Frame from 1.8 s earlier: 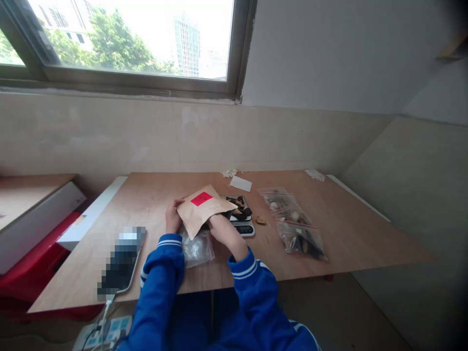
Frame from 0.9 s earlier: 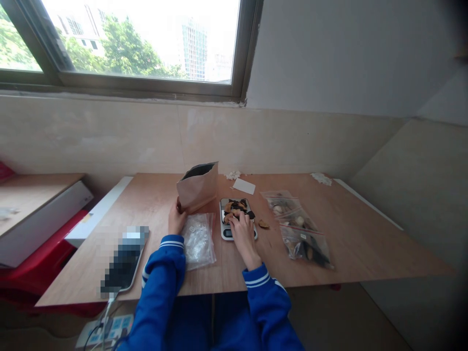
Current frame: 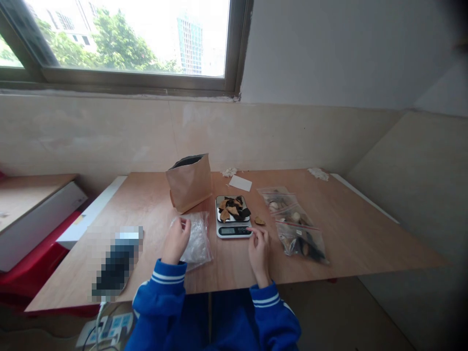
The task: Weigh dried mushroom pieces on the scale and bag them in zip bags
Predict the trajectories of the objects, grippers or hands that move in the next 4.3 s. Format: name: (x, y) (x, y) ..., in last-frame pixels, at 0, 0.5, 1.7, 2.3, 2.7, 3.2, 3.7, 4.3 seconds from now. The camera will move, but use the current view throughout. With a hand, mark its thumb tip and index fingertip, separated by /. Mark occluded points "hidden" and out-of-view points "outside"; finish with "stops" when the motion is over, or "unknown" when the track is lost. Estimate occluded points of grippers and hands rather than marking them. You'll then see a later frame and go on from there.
clear zip bag: (196, 240) (196, 240) (196, 240) (196, 240) (192, 228) (218, 225) (204, 225) (200, 226)
left hand: (189, 219)/(188, 224) (207, 236)/(196, 244) (200, 238)/(199, 244) (200, 237)/(200, 243) (198, 234)/(198, 241) (211, 235)/(211, 245) (196, 211)/(194, 225) (202, 213)/(200, 226)
right hand: (254, 235)/(247, 230) (254, 227)/(248, 223) (262, 220)/(258, 214) (259, 234)/(254, 231) (260, 232)/(255, 230) (224, 232)/(223, 243) (240, 213)/(242, 204) (248, 214)/(242, 210)

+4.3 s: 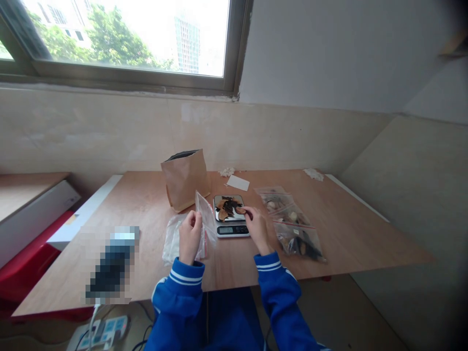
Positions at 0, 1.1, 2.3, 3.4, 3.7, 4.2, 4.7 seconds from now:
clear zip bag: (206, 220) (201, 221) (204, 221) (194, 220) (195, 221) (203, 221) (203, 223)
pile of dried mushroom pieces: (230, 208) (225, 208) (227, 211) (227, 212) (226, 212) (204, 214) (205, 226)
left hand: (201, 212)/(199, 226) (195, 211)/(196, 225) (198, 212)/(199, 226) (183, 212)/(188, 223) (185, 212)/(189, 224) (195, 212)/(199, 226) (195, 213)/(198, 225)
right hand: (246, 213)/(240, 209) (218, 205)/(222, 194) (230, 182)/(232, 185) (230, 204)/(229, 200) (230, 198)/(231, 201) (201, 182)/(199, 186) (199, 196)/(197, 191)

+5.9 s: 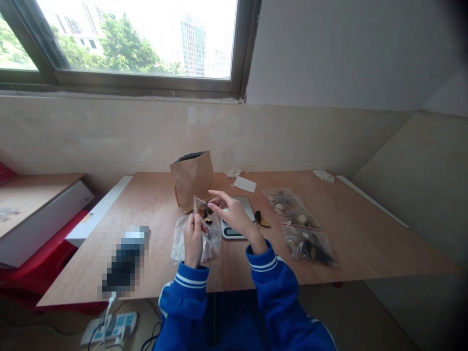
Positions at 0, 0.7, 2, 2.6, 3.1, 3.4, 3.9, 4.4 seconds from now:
clear zip bag: (208, 216) (199, 223) (208, 218) (226, 235) (226, 238) stops
pile of dried mushroom pieces: (207, 214) (197, 216) (207, 218) (225, 237) (225, 239) stops
left hand: (199, 214)/(202, 227) (188, 216)/(193, 229) (201, 219)/(205, 229) (206, 220)/(212, 222) (206, 223)/(207, 224) (207, 224)/(207, 223) (210, 226)/(209, 226) (213, 227)/(211, 226)
right hand: (213, 202)/(210, 192) (218, 236)/(209, 234) (213, 242)/(226, 211) (252, 222)/(240, 222) (250, 226)/(242, 225) (252, 227)/(246, 224) (255, 227)/(249, 227) (250, 227)/(247, 225)

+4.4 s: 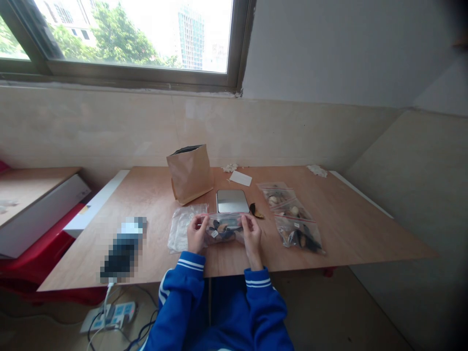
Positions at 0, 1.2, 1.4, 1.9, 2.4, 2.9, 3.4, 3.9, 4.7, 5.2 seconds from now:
clear zip bag: (224, 229) (224, 230) (225, 230) (224, 232) (224, 232) (224, 233) (221, 234) (221, 232) (218, 231) (259, 184)
pile of dried mushroom pieces: (223, 230) (224, 230) (224, 230) (224, 233) (224, 233) (224, 235) (221, 237) (221, 235) (217, 239) (259, 189)
left hand: (209, 217)/(207, 217) (212, 219)/(212, 219) (212, 219)/(211, 218) (216, 221)/(216, 222) (217, 222)/(217, 222) stops
right hand: (244, 217)/(241, 216) (238, 219)/(238, 219) (239, 219)/(238, 218) (234, 221)/(233, 221) (232, 223)/(231, 222) (230, 224)/(229, 226) (224, 225)/(223, 224) (224, 221)/(223, 222) (240, 216)/(232, 221) (282, 171)/(274, 177)

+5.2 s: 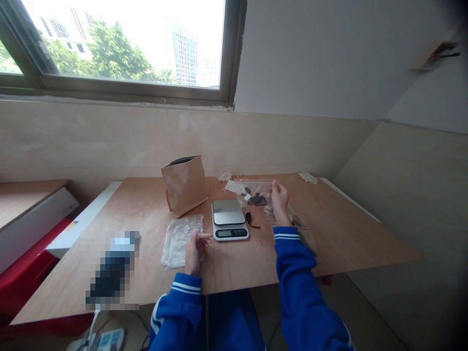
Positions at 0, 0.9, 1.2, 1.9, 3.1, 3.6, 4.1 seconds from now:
brown paper pouch with red label: (185, 185) (185, 185) (185, 185) (187, 184) (198, 207) (200, 215) (197, 212)
tan dried mushroom slice: (254, 225) hidden hidden (230, 210) stops
dark dried mushroom piece: (249, 217) (248, 218) (243, 217) (224, 211) stops
left hand: (197, 230)/(211, 238) (199, 230)/(209, 240) (195, 228)/(206, 235) (186, 210)/(172, 200) (178, 213)/(178, 210) stops
right hand: (275, 180)/(267, 186) (252, 219)/(247, 215) unknown

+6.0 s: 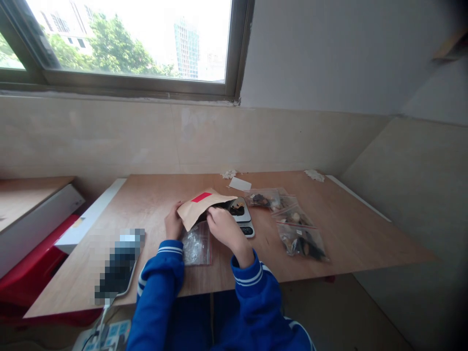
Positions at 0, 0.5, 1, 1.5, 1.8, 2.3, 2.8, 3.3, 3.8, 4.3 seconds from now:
brown paper pouch with red label: (203, 206) (203, 215) (202, 211) (202, 212) (203, 210) (204, 215) (202, 201) (201, 198) stops
few brown dried mushroom slices: hidden hidden hidden hidden hidden (214, 235) (240, 216) (235, 215) (231, 217) (231, 217)

